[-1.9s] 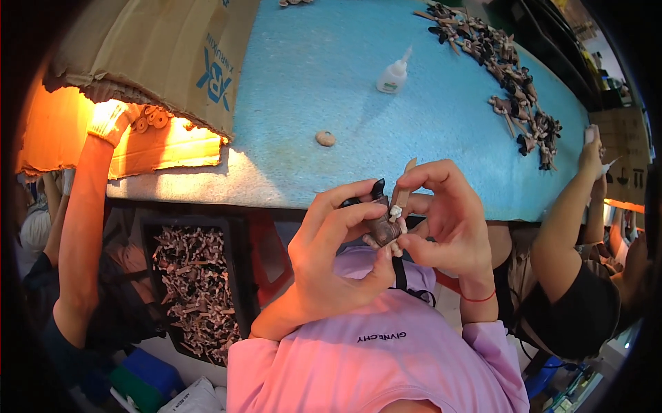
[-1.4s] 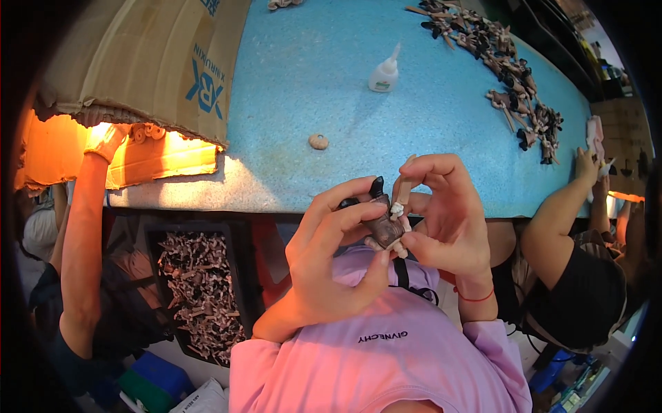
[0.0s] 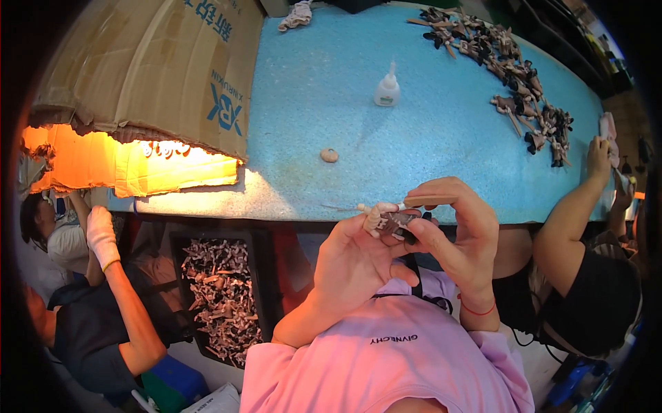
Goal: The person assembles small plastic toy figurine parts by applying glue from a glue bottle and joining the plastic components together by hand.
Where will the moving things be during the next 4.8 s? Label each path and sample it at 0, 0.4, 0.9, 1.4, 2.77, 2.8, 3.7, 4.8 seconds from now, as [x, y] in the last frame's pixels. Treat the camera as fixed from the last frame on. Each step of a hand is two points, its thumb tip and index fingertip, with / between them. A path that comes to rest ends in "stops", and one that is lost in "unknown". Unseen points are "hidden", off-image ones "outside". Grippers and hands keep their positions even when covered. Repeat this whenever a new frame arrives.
small plastic figurine with tan sword: [396, 221] [401, 229] [399, 242] [393, 244] [401, 257] [400, 257] [395, 256] [424, 239]
left hand: [352, 214]/[406, 204] [344, 211]/[415, 222] [355, 221]/[404, 229] [348, 222]/[395, 226] [402, 286]/[416, 225] [405, 287]/[417, 224] [392, 277]/[392, 224] [420, 264]/[423, 211]
right hand: [412, 225]/[417, 196] [417, 234]/[422, 210] [415, 242]/[417, 222] [408, 243]/[411, 223] [422, 252]/[418, 230] [423, 252]/[419, 231] [401, 276]/[434, 169] [429, 251]/[452, 165]

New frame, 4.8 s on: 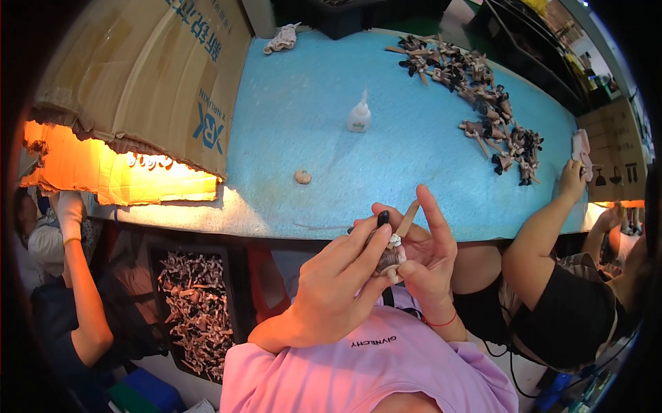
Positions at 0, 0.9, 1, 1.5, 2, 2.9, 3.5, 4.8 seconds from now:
small plastic figurine with tan sword: [388, 254] [390, 252] [389, 252] [388, 253] [392, 248] [375, 251] [365, 258] [361, 253]
left hand: [385, 276]/[386, 228] [387, 274]/[389, 225] [385, 274]/[387, 223] [384, 275]/[385, 227] [388, 277]/[388, 224] [371, 279]/[381, 227] [367, 287]/[372, 234] [324, 229]/[363, 236]

